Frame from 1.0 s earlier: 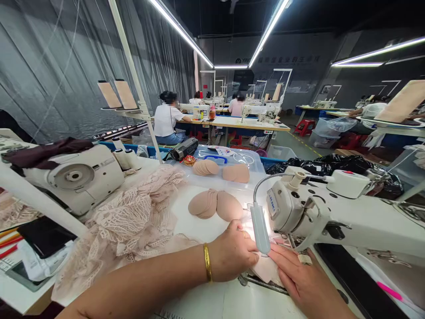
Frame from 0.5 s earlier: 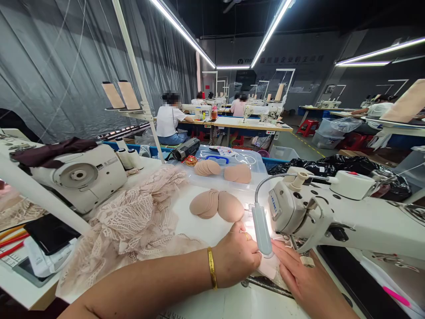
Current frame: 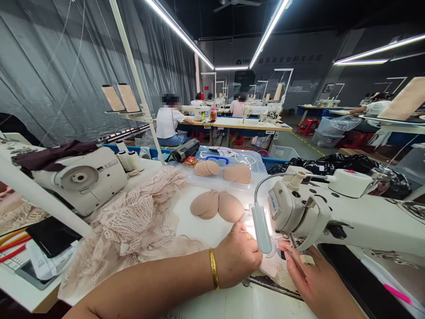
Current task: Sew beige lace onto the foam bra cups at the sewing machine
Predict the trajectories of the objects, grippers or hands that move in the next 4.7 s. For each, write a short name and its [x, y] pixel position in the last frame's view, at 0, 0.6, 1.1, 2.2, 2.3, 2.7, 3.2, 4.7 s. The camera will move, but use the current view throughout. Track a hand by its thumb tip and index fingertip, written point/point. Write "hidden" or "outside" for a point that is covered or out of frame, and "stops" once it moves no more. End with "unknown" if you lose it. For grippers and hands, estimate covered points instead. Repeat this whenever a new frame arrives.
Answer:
lace-covered foam bra cup: [270, 261] [271, 259] [253, 233] [242, 218] stops
beige lace piece: hidden hidden hidden [197, 282] [213, 274] outside [214, 282] outside
right hand: [287, 260]/[277, 246] [288, 266]/[275, 257] [284, 272]/[267, 262] unknown

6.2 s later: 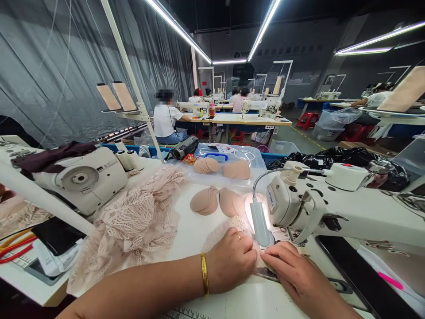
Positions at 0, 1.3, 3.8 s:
beige lace piece: [222, 237] [249, 221] [244, 307]
beige foam bra cup: [258, 254] [250, 223] [244, 309]
left hand: [256, 264]/[247, 259] [252, 236]/[244, 235] [233, 273]/[242, 268]
right hand: [277, 264]/[261, 260] [270, 255]/[268, 259] unknown

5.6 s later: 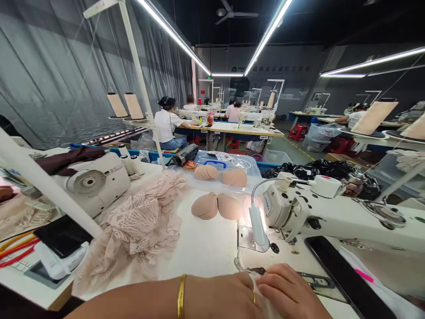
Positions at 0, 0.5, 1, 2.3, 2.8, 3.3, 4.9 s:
beige lace piece: [267, 301] [272, 291] [272, 286] [264, 274] [265, 262] [264, 261] [256, 245]
beige foam bra cup: [263, 294] [264, 276] [267, 272] [262, 260] [258, 250] [257, 247] [254, 242]
left hand: outside [246, 288]/[252, 294] [251, 287]/[255, 289] [236, 255]/[240, 258] unknown
right hand: [268, 291]/[262, 288] [279, 262]/[261, 260] [276, 258]/[262, 251] [281, 264]/[272, 267] [283, 255]/[273, 246] [283, 257]/[271, 246] [272, 258]/[262, 240]

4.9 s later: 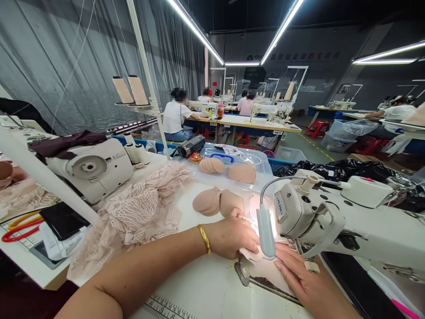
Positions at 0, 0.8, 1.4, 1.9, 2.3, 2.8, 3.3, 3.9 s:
beige lace piece: [260, 250] [259, 247] [259, 250] [260, 249] [260, 246] [255, 229] [251, 219] [249, 216]
beige foam bra cup: [259, 246] [257, 246] [257, 248] [259, 249] [259, 246] [255, 229] [251, 219] [249, 216]
left hand: [240, 248]/[247, 254] [241, 248]/[246, 252] [244, 252]/[247, 254] [248, 257]/[243, 255] [255, 278]/[247, 275] [254, 256]/[247, 257] [241, 200]/[247, 196] [242, 193]/[240, 197]
right hand: [279, 267]/[268, 245] [290, 265]/[286, 254] [290, 264]/[286, 248] unknown

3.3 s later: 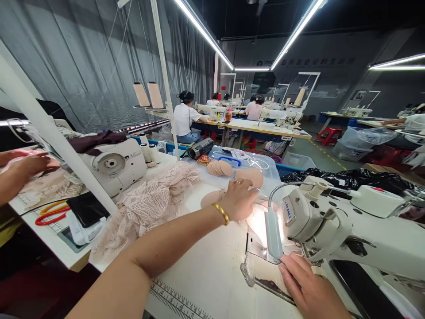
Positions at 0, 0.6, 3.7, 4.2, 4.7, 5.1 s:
black thread snips: hidden hidden hidden [248, 285] [306, 275] [306, 275]
beige lace piece: hidden hidden [209, 244] [225, 292] [227, 258] [231, 265]
left hand: [248, 203]/[255, 199] [249, 196]/[248, 200] [227, 239]/[230, 229] [242, 312]/[246, 288] [220, 271]/[222, 250] [233, 262]/[225, 264]

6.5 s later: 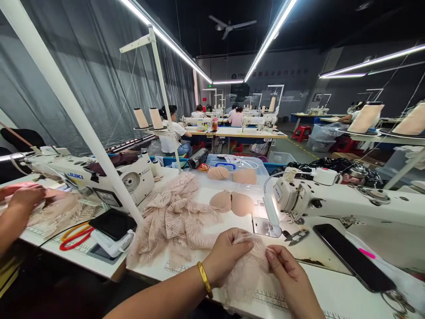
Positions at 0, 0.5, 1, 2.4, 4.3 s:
beige lace piece: [246, 268] [242, 257] [244, 257] [264, 244] [274, 242]
beige foam bra cup: hidden [224, 202] [246, 222] [266, 235] [272, 237]
left hand: [258, 244]/[246, 245] [226, 201]/[224, 194] [239, 208]/[237, 213] [257, 242]/[255, 242] [271, 239]/[264, 234]
right hand: [265, 250]/[263, 255] [265, 234]/[264, 245] [283, 229]/[267, 235] [280, 241]/[264, 236] [283, 242]/[272, 231]

